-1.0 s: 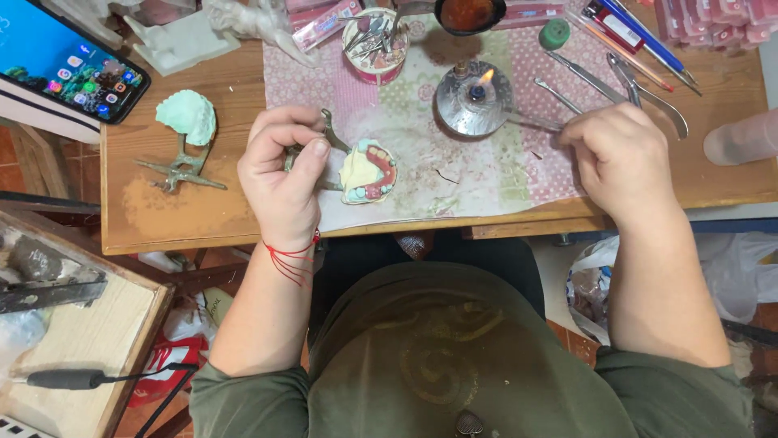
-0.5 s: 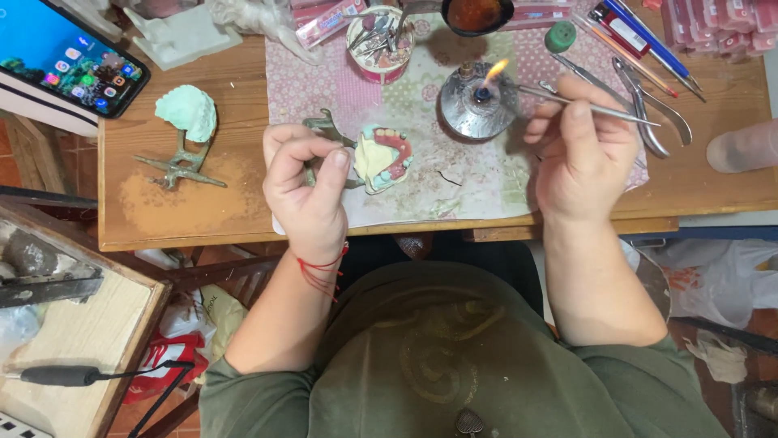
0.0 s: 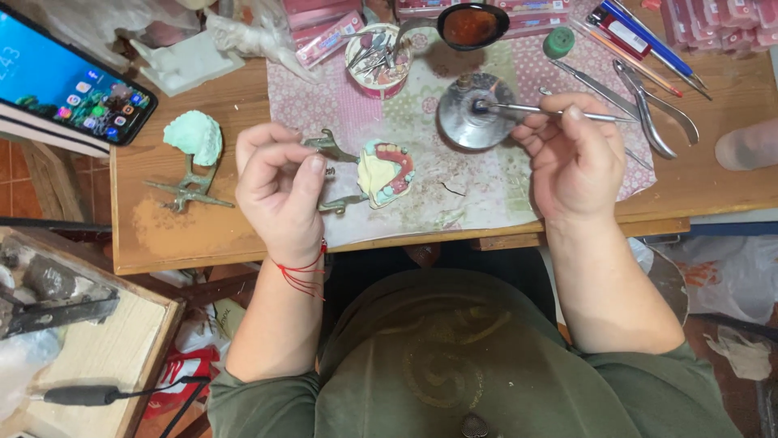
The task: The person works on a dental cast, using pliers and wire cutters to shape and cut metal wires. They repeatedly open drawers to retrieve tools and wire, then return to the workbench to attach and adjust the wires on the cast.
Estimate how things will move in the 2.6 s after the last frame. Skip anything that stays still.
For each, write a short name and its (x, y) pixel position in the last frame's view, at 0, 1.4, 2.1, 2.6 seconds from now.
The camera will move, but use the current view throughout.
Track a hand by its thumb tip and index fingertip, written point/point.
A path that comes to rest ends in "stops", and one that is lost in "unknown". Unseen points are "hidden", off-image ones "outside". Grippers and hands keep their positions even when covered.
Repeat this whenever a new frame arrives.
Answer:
metal wax knife: (557, 112) (551, 91) (444, 220) (570, 123)
left hand: (320, 154)/(312, 154) (342, 161)/(337, 161) stops
right hand: (569, 111)/(550, 105) (569, 92)/(553, 88) (447, 238)/(435, 222) (554, 119)/(543, 103)

